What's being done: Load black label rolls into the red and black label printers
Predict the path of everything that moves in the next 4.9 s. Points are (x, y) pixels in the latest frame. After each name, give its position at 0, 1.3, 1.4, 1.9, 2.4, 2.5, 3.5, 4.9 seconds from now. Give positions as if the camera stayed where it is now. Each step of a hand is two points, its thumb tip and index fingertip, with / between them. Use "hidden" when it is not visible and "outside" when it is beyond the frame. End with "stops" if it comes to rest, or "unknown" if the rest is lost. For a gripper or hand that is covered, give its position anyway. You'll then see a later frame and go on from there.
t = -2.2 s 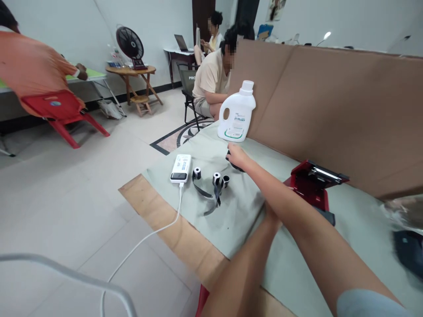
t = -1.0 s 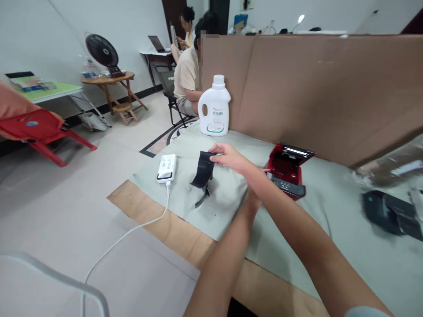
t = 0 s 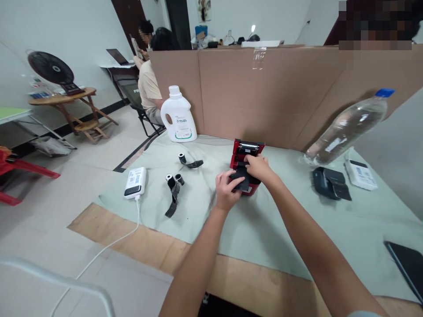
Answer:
red label printer: (246, 167) (247, 172) (247, 171) (247, 173) (247, 175) (245, 172) (245, 173) (178, 147)
black label roll: (182, 159) (182, 159) (182, 159) (182, 159) (182, 159) (182, 159) (153, 172) (159, 180)
left hand: (238, 184)/(244, 179) (238, 178)/(234, 166) (236, 177)/(234, 167) (233, 177)/(230, 164) (232, 175)/(235, 167) (216, 166)/(219, 160) (151, 172)/(154, 160) (167, 147)/(169, 145)
right hand: (248, 166)/(244, 164) (257, 172)/(260, 159) (256, 172)/(261, 159) (257, 170)/(259, 161) (259, 170)/(258, 162) (263, 170)/(260, 163) (261, 170)/(258, 162) (176, 158)/(186, 144)

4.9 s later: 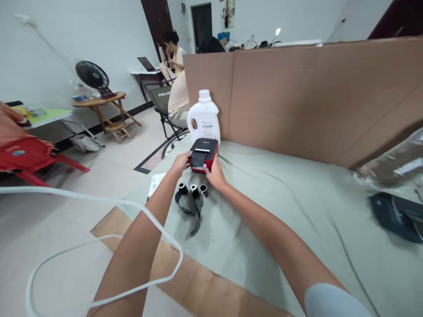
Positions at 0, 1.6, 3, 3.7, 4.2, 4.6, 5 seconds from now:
black label printer: (399, 216) (399, 216) (399, 216) (386, 206) (322, 193) (277, 192) (276, 192)
left hand: (191, 154)/(193, 152) (206, 145)/(202, 140) (194, 150)/(191, 156) (288, 226)/(287, 210) (295, 251)/(295, 230) (285, 235)/(281, 238) (262, 195)/(268, 185)
right hand: (200, 167)/(211, 152) (321, 209)/(321, 197) (212, 150)/(212, 146) (370, 202)/(393, 197) (319, 193)/(333, 185) (278, 190)/(295, 178) (298, 195)/(290, 188)

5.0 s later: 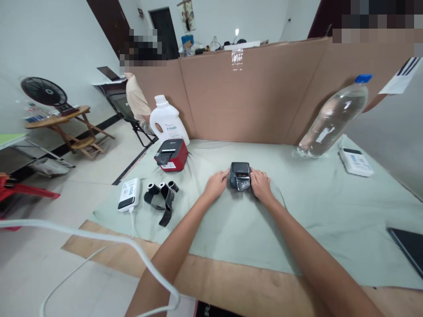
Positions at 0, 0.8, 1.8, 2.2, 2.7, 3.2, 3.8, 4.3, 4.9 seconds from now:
black label roll: (151, 188) (151, 188) (151, 188) (151, 188) (151, 188) (151, 188) (152, 192) (153, 177) (137, 184)
black label roll: hidden hidden hidden (238, 170) (238, 154) (175, 178) (182, 182) stops
left hand: (224, 179)/(229, 171) (224, 180)/(230, 173) (232, 179)/(230, 171) stops
right hand: (251, 174)/(248, 169) (251, 174)/(247, 170) (250, 162)/(245, 160) (244, 160)/(242, 160) (237, 160)/(239, 160) (172, 175)/(174, 172) (147, 184)/(152, 183) (156, 174)/(156, 171) (130, 180)/(137, 179)

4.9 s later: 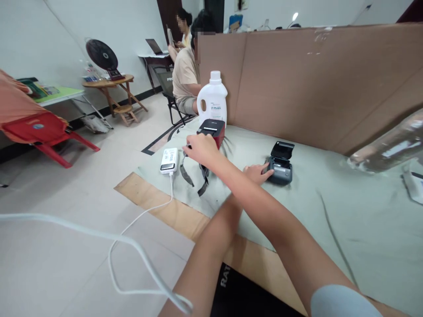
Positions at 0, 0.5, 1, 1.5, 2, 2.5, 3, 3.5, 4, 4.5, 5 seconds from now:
black label roll: (188, 151) (190, 164) stops
black label roll: (203, 163) (203, 162) (243, 148) (268, 166) (272, 156) (282, 162) (279, 164) (278, 165) hidden hidden hidden
left hand: (274, 170)/(269, 165) (274, 171)/(270, 167) (255, 161)/(262, 168) (275, 170)/(268, 164) (275, 170)/(265, 161) (284, 185)/(267, 168) (287, 189)/(274, 172) (285, 191)/(281, 184) (286, 192)/(283, 192) (286, 194)/(283, 192) (283, 197)/(282, 197)
right hand: (184, 146)/(187, 147) (193, 158)/(198, 154) (247, 155)/(248, 147) (273, 162)/(266, 160) (276, 159)/(274, 155) (284, 159)/(282, 158) (284, 161)/(281, 161) (289, 154)/(285, 148) (278, 165)/(278, 158) (279, 164)/(282, 157) (267, 166)/(280, 157)

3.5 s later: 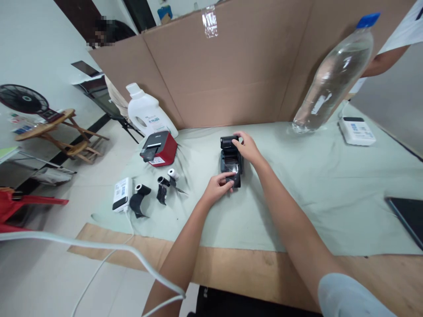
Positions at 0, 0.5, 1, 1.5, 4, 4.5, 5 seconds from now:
red label printer: (159, 149) (159, 149) (159, 149) (159, 149) (232, 168) stops
black label printer: (230, 161) (231, 165) (231, 165) (231, 164) (334, 153) stops
black label roll: hidden hidden hidden hidden hidden (229, 168) (231, 158)
left hand: (236, 183)/(236, 174) (236, 184)/(238, 182) (237, 185)/(238, 182) (237, 188)/(239, 187) (214, 172)/(216, 166) (215, 167)/(210, 174) (205, 166)/(209, 177)
right hand: (234, 142)/(230, 136) (229, 156)/(229, 148) (230, 154)/(234, 145) (218, 162)/(230, 147) (229, 185)/(242, 161) (228, 186)/(240, 162) (232, 156)/(234, 153)

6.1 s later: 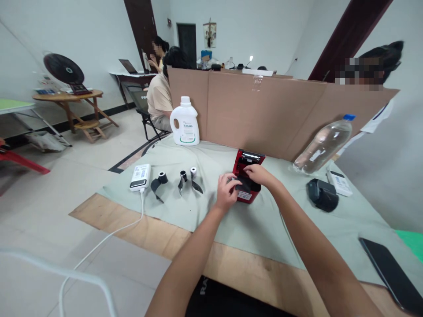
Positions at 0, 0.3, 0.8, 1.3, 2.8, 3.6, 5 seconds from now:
black label roll: (245, 174) (246, 175) (195, 147) (169, 176) (175, 175) stops
black label roll: (194, 173) (194, 173) (194, 173) hidden (197, 173) (247, 172) (247, 178)
left hand: (235, 188)/(242, 185) (235, 187)/(242, 185) (224, 177)/(224, 173) (229, 178)/(228, 173) (229, 176)/(228, 176) (242, 191)/(238, 181) (243, 190)/(245, 187)
right hand: (249, 174)/(243, 176) (247, 181)/(243, 182) (194, 148)/(193, 145) (170, 168)/(168, 167) (199, 173)/(198, 170) (250, 173)/(248, 171) unknown

